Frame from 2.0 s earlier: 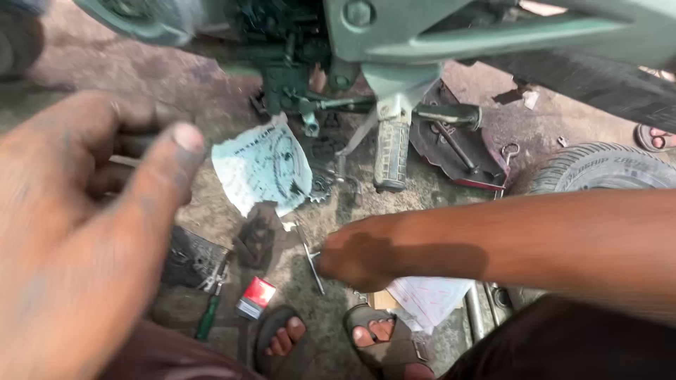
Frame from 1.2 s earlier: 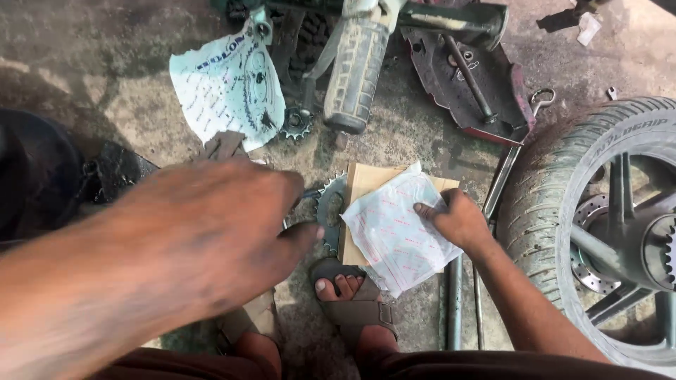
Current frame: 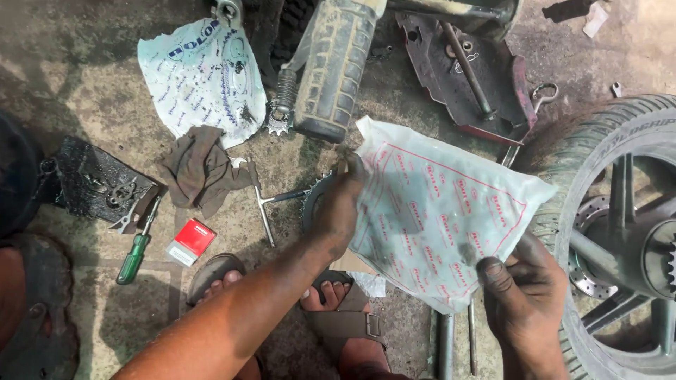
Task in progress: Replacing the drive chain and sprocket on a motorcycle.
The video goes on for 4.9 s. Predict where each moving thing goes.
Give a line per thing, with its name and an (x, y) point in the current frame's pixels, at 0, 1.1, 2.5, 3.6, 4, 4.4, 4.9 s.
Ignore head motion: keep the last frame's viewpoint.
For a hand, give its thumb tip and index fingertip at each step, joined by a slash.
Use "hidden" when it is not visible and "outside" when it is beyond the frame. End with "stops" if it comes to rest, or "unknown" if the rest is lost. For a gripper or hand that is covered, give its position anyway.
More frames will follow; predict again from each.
white plastic packet with red print: (438, 216) (397, 226) (386, 217) (400, 215) stops
green-handled screwdriver: (137, 248) (137, 248) (137, 248) (137, 248) (137, 248) (166, 235) (275, 236)
left hand: (351, 160)/(371, 181) (356, 202)/(352, 216) (344, 261)/(340, 247) (353, 272)/(347, 268) (289, 245)/(277, 244) (206, 233)/(153, 239) (220, 238)/(182, 245)
right hand: (486, 264)/(495, 219) (440, 249)/(444, 234) (431, 254)/(434, 248) (470, 283)/(472, 278) (429, 268)/(432, 259) (451, 261)/(451, 253) (466, 256)/(465, 250)

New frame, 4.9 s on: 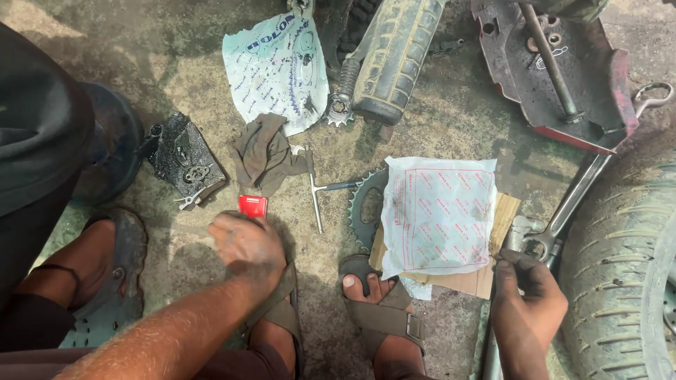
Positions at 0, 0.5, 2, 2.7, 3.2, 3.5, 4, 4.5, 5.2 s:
white plastic packet with red print: (439, 216) (439, 216) (428, 215) (417, 225) (421, 225) (423, 224) (426, 217) (430, 206) (412, 201)
green-handled screwdriver: (308, 222) (434, 233) (428, 215) (381, 193) (403, 186) (403, 206) (432, 205) (403, 225) (486, 194)
left hand: (261, 221)/(227, 223) (384, 220)/(376, 224) (384, 178)/(374, 188) (364, 196)/(364, 197) (396, 174)/(384, 178) (392, 174)/(381, 172) (392, 168)/(382, 176) (385, 168)/(379, 184) (381, 156)/(369, 146)
right hand: (506, 262)/(505, 257) (418, 241)/(418, 221) (440, 242)/(439, 191) (400, 203)/(407, 187) (429, 180)/(423, 185) (414, 192)/(409, 206) (474, 190)/(466, 215) (418, 212)/(413, 232) (474, 189)/(477, 200)

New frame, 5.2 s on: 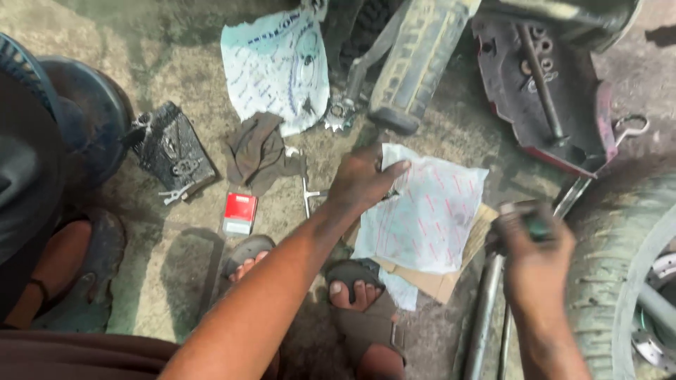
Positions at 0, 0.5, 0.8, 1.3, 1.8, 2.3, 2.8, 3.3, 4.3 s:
white plastic packet with red print: (428, 211) (439, 206) (438, 208) (440, 208) (424, 225) (428, 222) (430, 221) (427, 217) (439, 220)
green-handled screwdriver: (528, 224) (403, 229) (439, 260) (415, 205) (427, 194) (411, 201) (434, 219) (479, 225) (513, 277)
coiled new drive chain: hidden hidden (397, 219) (395, 211) (392, 203) (397, 203) (401, 202) (406, 193) hidden
left hand: (406, 166)/(393, 153) (386, 181)/(381, 180) (380, 186)/(384, 175) (392, 179)/(384, 181) (392, 186)/(383, 187) (397, 197)/(390, 185) (391, 190)/(376, 182) (385, 185)/(375, 191) (367, 172)/(382, 175)
right hand: (501, 211)/(503, 223) (405, 234)/(395, 221) (435, 264)/(423, 247) (392, 199)/(414, 176) (402, 197)/(418, 172) (408, 206)/(420, 195) (432, 223)/(434, 199) (465, 223)/(471, 222) (491, 275)/(495, 261)

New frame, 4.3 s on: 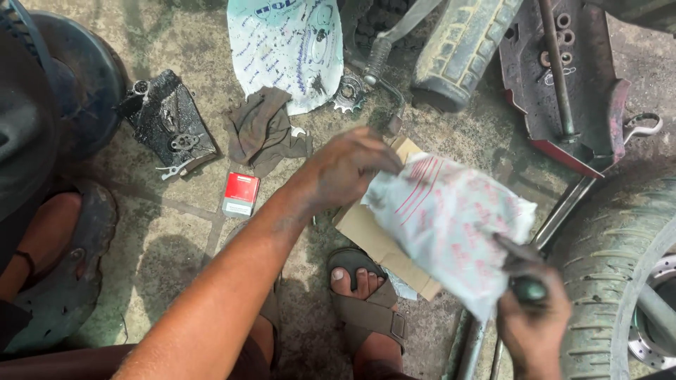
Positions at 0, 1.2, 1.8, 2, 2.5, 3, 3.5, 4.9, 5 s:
white plastic packet with red print: (454, 224) (471, 237) (469, 205) (485, 213) (491, 224) (491, 210) (478, 202) (452, 172) (460, 173)
green-handled screwdriver: (526, 287) (553, 264) (546, 204) (569, 229) (588, 248) (539, 259) (547, 226) (567, 234) (578, 235)
coiled new drive chain: hidden hidden hidden hidden hidden hidden (442, 258) (457, 269) (457, 269)
left hand: (381, 169)/(397, 173) (399, 191)/(393, 178) (394, 182)/(388, 176) (409, 182)/(404, 172) (513, 200)/(536, 167) (461, 173)/(455, 163) (436, 166)/(419, 162) (387, 138)/(379, 128) (396, 134)/(388, 122)
right hand: (502, 283)/(509, 269) (529, 248)/(525, 244) (512, 189)/(512, 179) (538, 218)/(539, 220) (537, 233)/(545, 235) (547, 226)/(533, 241) (546, 190)/(533, 191) (535, 176)/(523, 176) (548, 177)/(537, 177)

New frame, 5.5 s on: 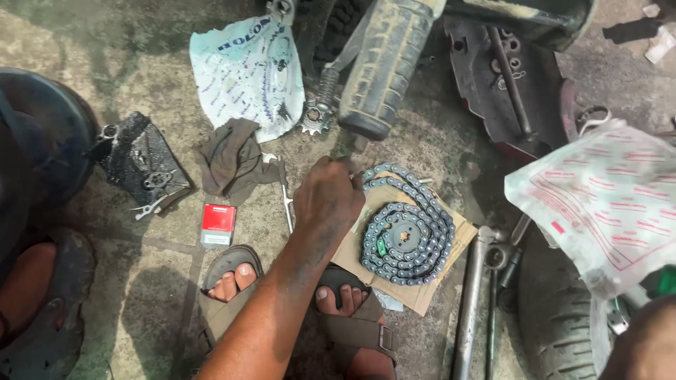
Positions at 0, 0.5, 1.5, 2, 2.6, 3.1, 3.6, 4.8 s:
white plastic packet with red print: (602, 206) (538, 210) stops
green-handled screwdriver: (619, 320) (481, 310) (427, 350) stops
left hand: (364, 181)/(356, 175) (371, 225)/(359, 211) (394, 210)/(435, 172) (388, 210)/(416, 164) (391, 224)/(422, 159) (392, 211)/(422, 163) (388, 206)/(421, 164) (392, 213)/(428, 170)
right hand: (646, 259)/(647, 256) (468, 301)/(477, 291) (393, 273)/(399, 254) (396, 275)/(401, 253) (388, 270)/(389, 257) (388, 258)/(403, 240) (394, 267)/(402, 241) (399, 256)/(402, 245)

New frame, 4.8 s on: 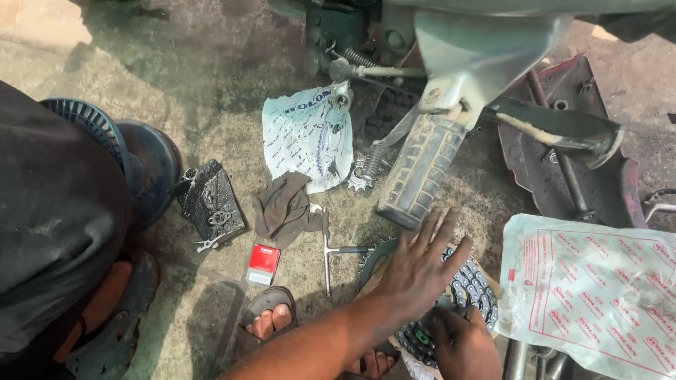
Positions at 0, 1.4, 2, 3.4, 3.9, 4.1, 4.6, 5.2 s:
left hand: (427, 275)/(467, 236) (431, 370)/(426, 331) (428, 302)/(441, 272) (398, 333)/(413, 314) (415, 378)/(424, 325) (412, 359)/(426, 325) (413, 367)/(424, 329) (419, 367)/(423, 325)
right hand: (434, 320)/(437, 309) (464, 317)/(436, 315) (451, 336)/(456, 321) (428, 352)/(441, 333) (441, 342)/(443, 315) (437, 341)/(433, 313) (450, 322)/(438, 311) (443, 324)/(429, 311)

